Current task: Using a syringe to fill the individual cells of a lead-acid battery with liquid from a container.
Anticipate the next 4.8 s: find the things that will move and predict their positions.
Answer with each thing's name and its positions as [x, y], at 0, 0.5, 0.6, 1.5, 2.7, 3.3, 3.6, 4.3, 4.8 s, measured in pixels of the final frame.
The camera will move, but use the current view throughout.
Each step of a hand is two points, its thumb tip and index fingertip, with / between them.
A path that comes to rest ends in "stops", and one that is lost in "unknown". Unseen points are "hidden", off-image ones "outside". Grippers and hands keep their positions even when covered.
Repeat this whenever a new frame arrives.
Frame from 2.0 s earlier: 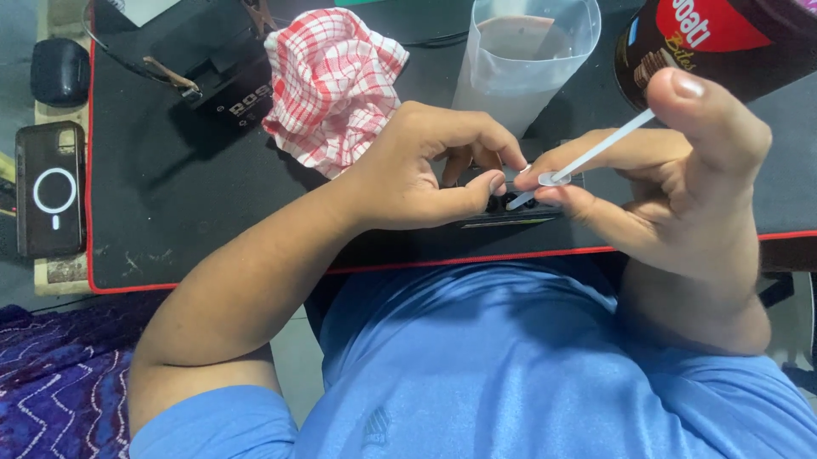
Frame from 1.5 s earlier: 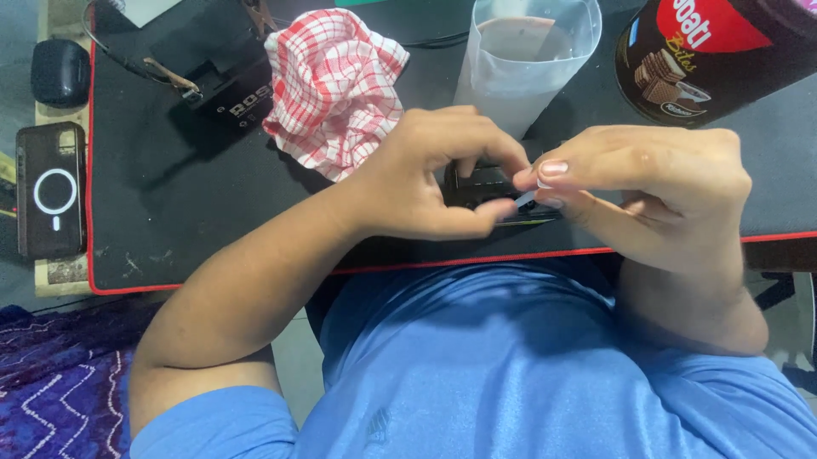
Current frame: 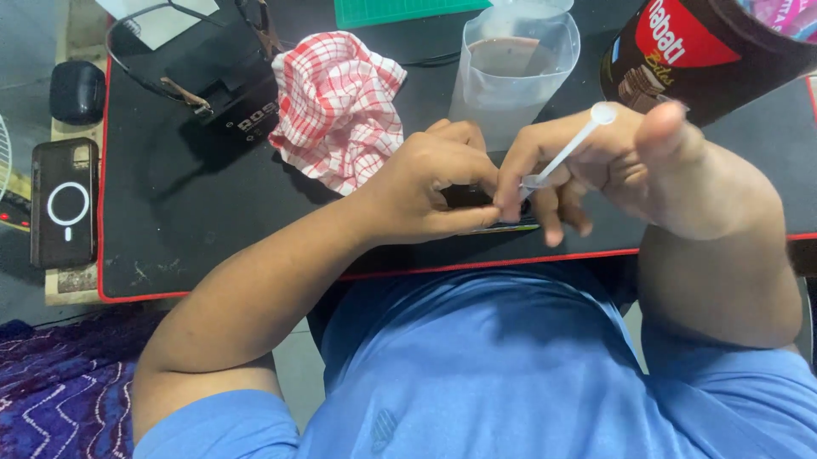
small plastic syringe: [546, 172] [596, 151] [647, 111] [593, 25] [503, 194] [492, 181] [497, 184] stops
left hand: [507, 217]/[502, 206] [496, 210]/[514, 174] [433, 165]/[493, 159] [333, 88]/[450, 130] [396, 102]/[449, 150] [441, 123]/[458, 163] [464, 140]/[466, 168] [499, 208]/[491, 194] [497, 214]/[482, 193]
right hand: [673, 113]/[507, 214] [733, 48]/[557, 159] [788, 80]/[630, 82] outside/[645, 7] [570, 160]/[544, 174] [493, 193]/[467, 183] [495, 185]/[486, 169] [513, 183]/[493, 119] [507, 176]/[505, 132]

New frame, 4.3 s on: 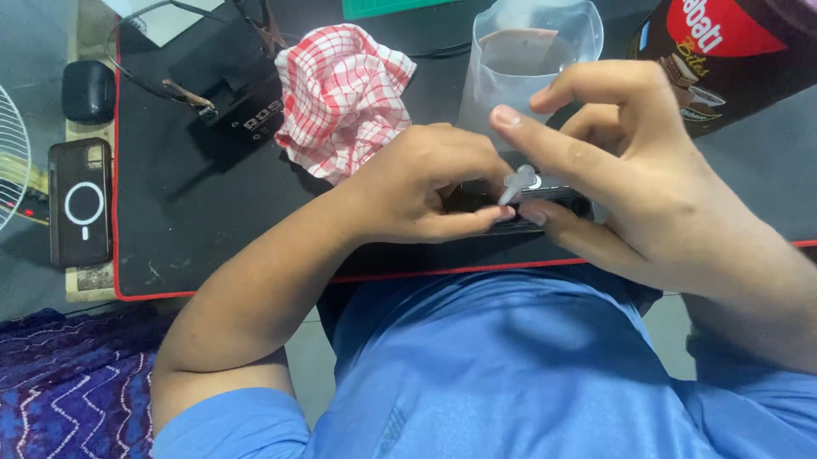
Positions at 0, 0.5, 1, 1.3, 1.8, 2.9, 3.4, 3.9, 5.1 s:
small plastic syringe: [517, 184] [512, 185] [516, 186] [534, 176] [538, 171] [527, 163] [535, 161] stops
red and white checkered cloth: [342, 101] [342, 101] [342, 101] [342, 101] [342, 101] [342, 101] [342, 101] [342, 101] [383, 148]
left hand: [510, 212]/[502, 198] [509, 218]/[492, 197] [509, 220]/[492, 198] [508, 220]/[490, 199] [506, 219]/[489, 200] [508, 218]/[492, 192] [507, 229]/[495, 193] [459, 107]/[477, 118] [431, 148]/[413, 160]
right hand: [526, 188]/[504, 119] [518, 183]/[516, 136] [533, 181]/[544, 127] [577, 168]/[613, 73] [598, 149]/[662, 41] [531, 180]/[537, 173] [535, 176]/[541, 175] [533, 180]/[541, 173] [537, 179]/[543, 168]

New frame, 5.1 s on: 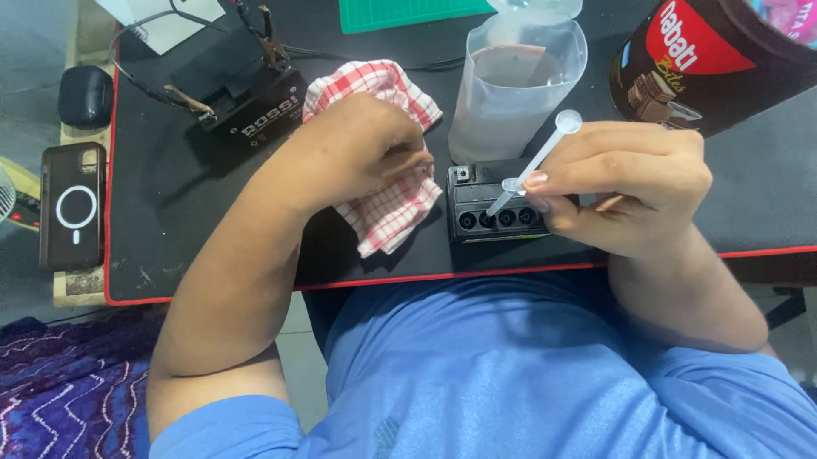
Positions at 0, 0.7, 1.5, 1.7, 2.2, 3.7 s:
small plastic syringe: [529, 172] [526, 175] [519, 169] [525, 169] [524, 177] [599, 4]
red and white checkered cloth: [380, 159] [355, 117] stops
left hand: [427, 160]/[410, 171] [432, 132]/[422, 138] [497, 213]/[485, 206] [497, 214]/[483, 208] [496, 213]/[482, 211] [457, 181]/[427, 186]
right hand: [529, 189]/[534, 180] [531, 192]/[534, 184] [525, 190]/[527, 184] [520, 195]/[527, 181] [515, 197]/[555, 112] outside

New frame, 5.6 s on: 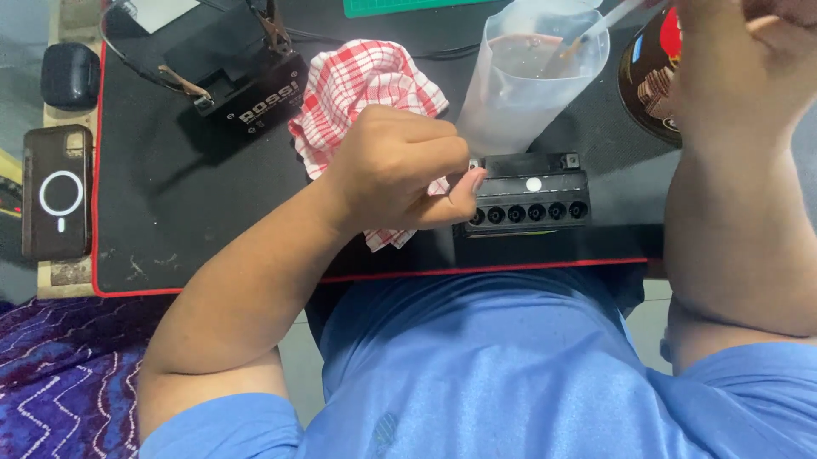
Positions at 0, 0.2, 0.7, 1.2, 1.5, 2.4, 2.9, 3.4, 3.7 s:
small plastic syringe: [610, 18] [644, 15] [524, 209] [499, 208] [500, 207] [500, 203] [513, 206] [518, 190] [514, 194]
left hand: [473, 169]/[433, 178] [468, 168]/[438, 177] [472, 168]/[443, 174] [475, 170]/[445, 176] [478, 169]/[447, 175] [477, 168]/[451, 174] [509, 225]/[513, 193] [512, 221]/[491, 210] [500, 223]/[520, 175]
right hand: outside outside/[728, 3] [554, 198]/[566, 182] [519, 205]/[522, 190] [518, 204]/[521, 185] [509, 201]/[507, 181] [532, 202]/[516, 190] [602, 220]/[520, 122] [569, 222]/[493, 144]

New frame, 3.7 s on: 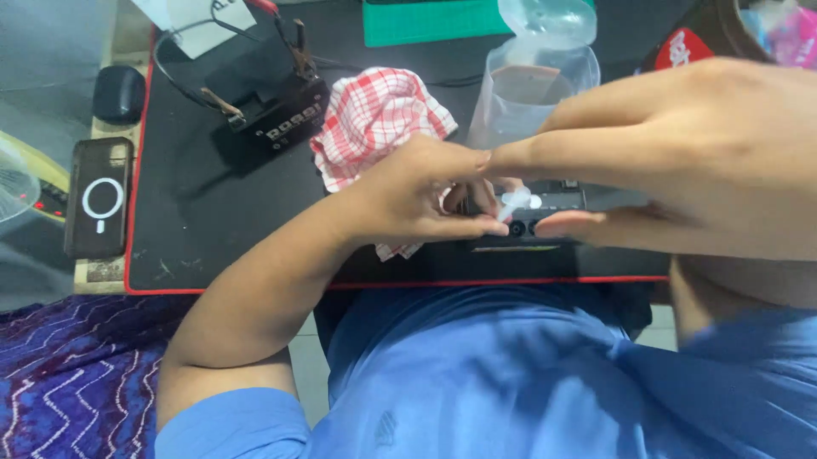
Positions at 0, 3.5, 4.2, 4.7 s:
left hand: [500, 231]/[519, 187] [498, 236]/[501, 206] [498, 234]/[497, 205] [496, 232]/[491, 206]

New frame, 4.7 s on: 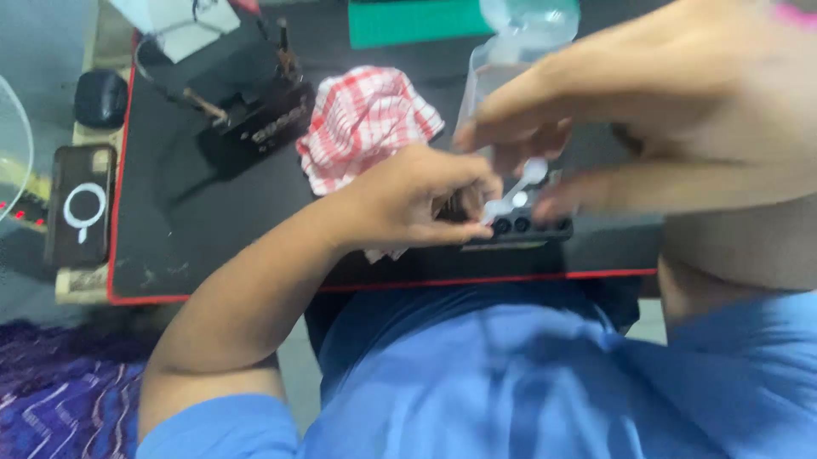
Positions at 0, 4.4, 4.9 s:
left hand: [488, 232]/[483, 206] [435, 169]/[456, 169] [460, 146]/[465, 144]

